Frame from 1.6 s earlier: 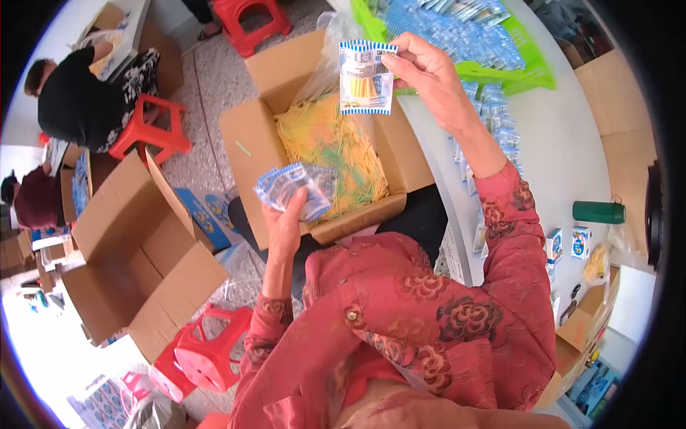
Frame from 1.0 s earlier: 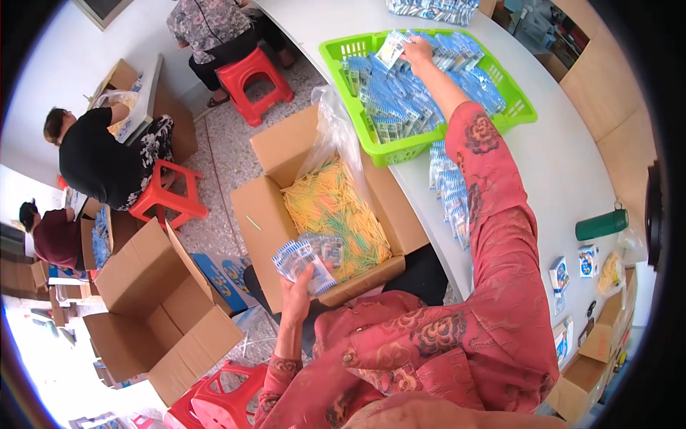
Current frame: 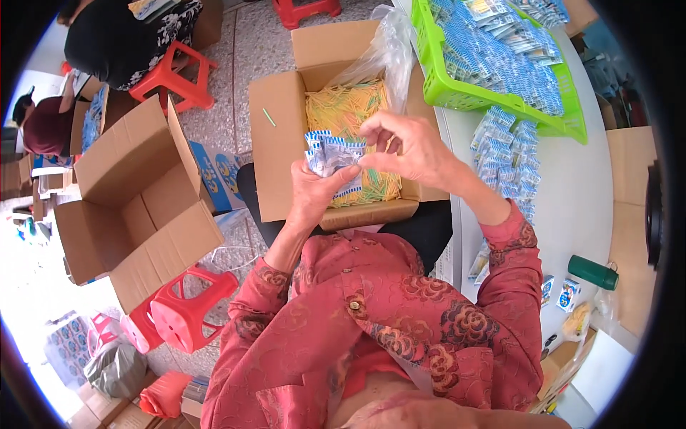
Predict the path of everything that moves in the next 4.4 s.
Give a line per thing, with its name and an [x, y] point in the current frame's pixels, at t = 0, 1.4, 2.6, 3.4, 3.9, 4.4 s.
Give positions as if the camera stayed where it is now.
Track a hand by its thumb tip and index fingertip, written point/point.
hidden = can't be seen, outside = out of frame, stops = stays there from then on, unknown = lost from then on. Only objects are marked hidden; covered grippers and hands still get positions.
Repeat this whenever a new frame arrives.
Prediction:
stack of empty blue-striped packets: [330, 159] [304, 174] hidden [297, 183] [314, 182] [324, 178]
blue-striped clear packet: [345, 166] [313, 180] hidden [316, 188] [332, 192] [337, 193]
bunch of yellow and green sticks: hidden hidden hidden [369, 194] [376, 146] [355, 165]
left hand: [354, 169]/[351, 157] [327, 186]/[318, 172] unknown
right hand: [366, 161]/[367, 136] [334, 180]/[329, 171] [375, 165]/[376, 166] [364, 191]/[367, 189] [370, 146]/[365, 141] [349, 180]/[346, 165]

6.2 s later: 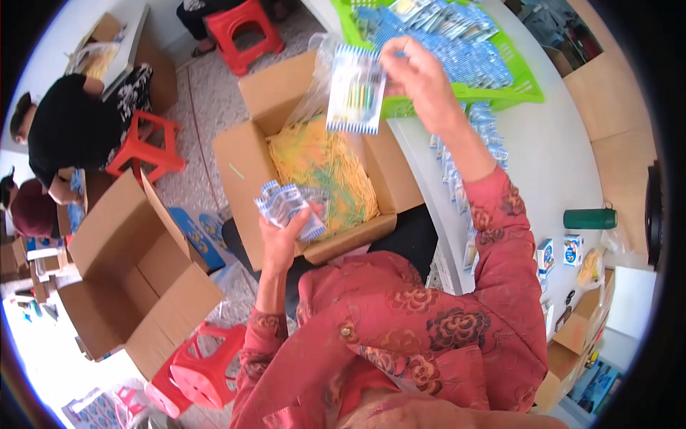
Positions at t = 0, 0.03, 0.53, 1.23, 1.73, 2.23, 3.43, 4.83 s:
stack of empty blue-striped packets: [287, 208] [288, 207] [288, 212] [297, 203] [292, 217] [300, 218] [285, 217] [279, 240]
blue-striped clear packet: [356, 90] [367, 70] [407, 5] [400, 16] [400, 16] hidden hidden hidden
blue-striped clear packet: hidden hidden hidden [310, 211] [318, 222] [326, 223] [308, 222] [304, 235]
bunch of yellow and green sticks: [359, 97] [370, 77] hidden hidden hidden hidden hidden hidden
left hand: [305, 210]/[302, 199] [304, 209]/[303, 198] [301, 210]/[303, 204] [322, 209]/[317, 197] [317, 222]/[314, 215] [328, 227]/[323, 215] [311, 221]/[304, 214] [306, 237]/[296, 235]
right hand: [382, 65]/[379, 65] [394, 47]/[390, 47] outside [317, 203]/[313, 186] [329, 210]/[323, 193] [329, 213]/[328, 201] [321, 219]/[318, 210] [332, 167]/[343, 166]

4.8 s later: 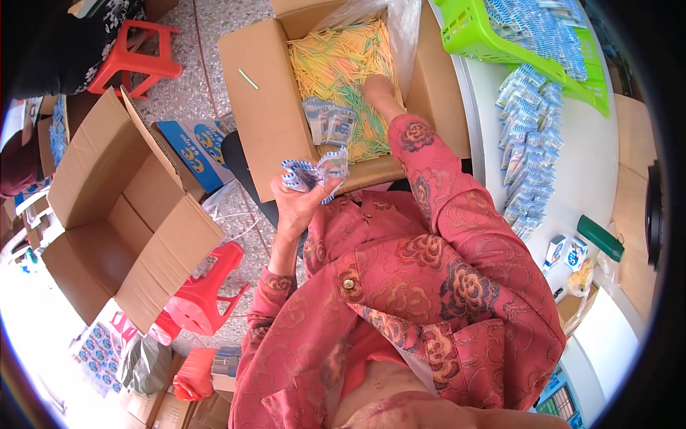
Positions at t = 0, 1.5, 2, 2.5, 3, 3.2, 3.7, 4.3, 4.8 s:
stack of empty blue-striped packets: [300, 176] [299, 183] [312, 183] [325, 167] [329, 169] [327, 170] [346, 191] [340, 179] [341, 178]
blue-striped clear packet: [332, 173] [334, 178] [346, 180] [355, 168] [357, 175] [357, 174] [377, 192] [366, 180] [371, 180]
bunch of yellow and green sticks: hidden [375, 100] [371, 138] [399, 155] [402, 181] [408, 187] [408, 184] [394, 180] [395, 176]
left hand: [335, 176]/[322, 171] [338, 185]/[327, 174] [348, 190]/[340, 178] [353, 182]/[350, 171] [352, 184]/[351, 173] [349, 185]/[349, 175] [356, 196]/[350, 186] [362, 189]/[354, 183] [363, 192]/[359, 180]
right hand: [358, 85]/[369, 86] [368, 104]/[374, 105] [366, 141]/[374, 153] [418, 170]/[421, 165] [429, 195]/[444, 180] [434, 201]/[446, 189] [431, 201]/[446, 195] [422, 193]/[439, 188] [429, 188]/[435, 175]

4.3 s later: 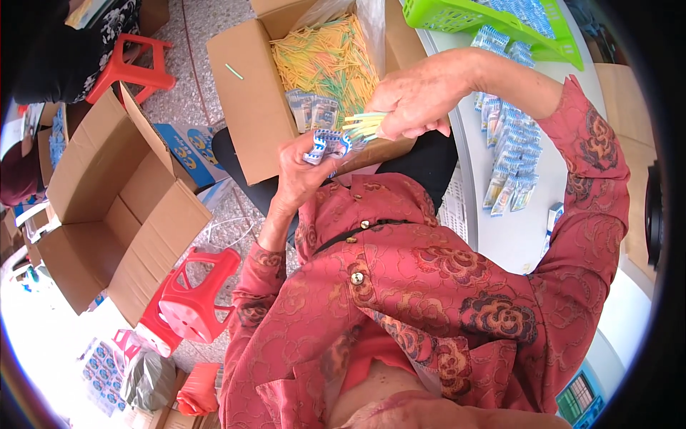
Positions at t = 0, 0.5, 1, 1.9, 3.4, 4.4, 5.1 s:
stack of empty blue-striped packets: [320, 147] [321, 146] [336, 148] [294, 120] [303, 128] [314, 118] [315, 103]
blue-striped clear packet: [345, 146] [350, 146] [362, 144] [329, 119] outside outside outside
bunch of yellow and green sticks: [366, 127] [370, 133] [373, 136] [334, 101] hidden hidden hidden
left hand: [343, 155]/[334, 150] [344, 157]/[339, 147] [340, 155]/[330, 148] [334, 128]/[325, 110] [314, 126]/[316, 123] [326, 119]/[330, 118] [346, 110]/[343, 100]
right hand: [394, 135]/[412, 131] [405, 139]/[409, 128] [404, 131]/[419, 124] [358, 107]/[347, 99] outside outside [339, 104]/[348, 88]

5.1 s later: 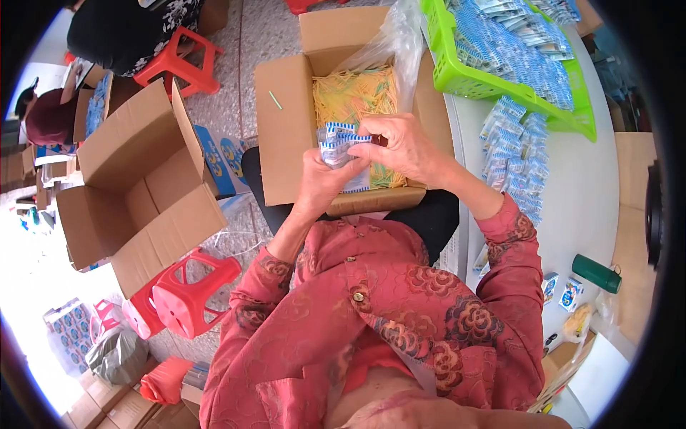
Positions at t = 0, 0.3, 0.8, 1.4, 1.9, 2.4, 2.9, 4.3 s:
stack of empty blue-striped packets: [338, 149] [330, 154] [331, 156] [319, 156] [299, 148] [297, 162] [298, 162] [329, 165]
blue-striped clear packet: [354, 163] [351, 170] [358, 170] [346, 162] [326, 153] [323, 166] [324, 167] [352, 173]
left hand: [362, 161]/[362, 151] [353, 167]/[353, 152] [358, 172]/[355, 156] [348, 169]/[345, 157] [331, 161]/[326, 148] [325, 172]/[322, 161] [327, 172]/[324, 162] [352, 177]/[350, 167]
right hand: [357, 155]/[367, 142] [360, 151]/[368, 142] [361, 164]/[369, 150] [364, 160]/[357, 140] [359, 110]/[365, 112] [378, 159]/[383, 155] [380, 161]/[383, 159] [358, 160]/[355, 154]

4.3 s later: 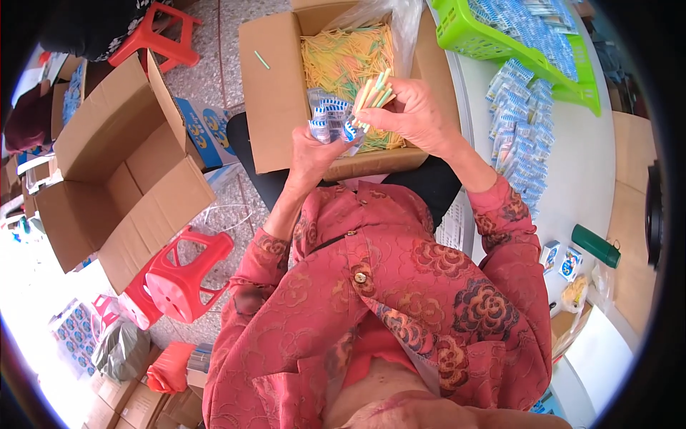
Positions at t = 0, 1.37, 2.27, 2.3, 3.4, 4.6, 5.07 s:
stack of empty blue-striped packets: [327, 124] [312, 117] [326, 118] [327, 118] [324, 108] [332, 118] [321, 116]
blue-striped clear packet: [353, 133] [352, 132] [459, 23] [467, 17] outside hidden hidden
bunch of yellow and green sticks: [372, 99] [353, 105] [461, 30] [470, 24] hidden hidden hidden
left hand: [353, 137]/[350, 126] [355, 138]/[344, 108] [340, 118]/[345, 113] [339, 119]/[344, 114] [341, 111]/[337, 101] [361, 135]/[359, 119] [355, 131]/[350, 118]
right hand: [364, 116]/[360, 110] [388, 105]/[370, 73] [491, 9]/[482, 3] [500, 2]/outside outside [371, 115]/[376, 104] [377, 128]/[373, 106]

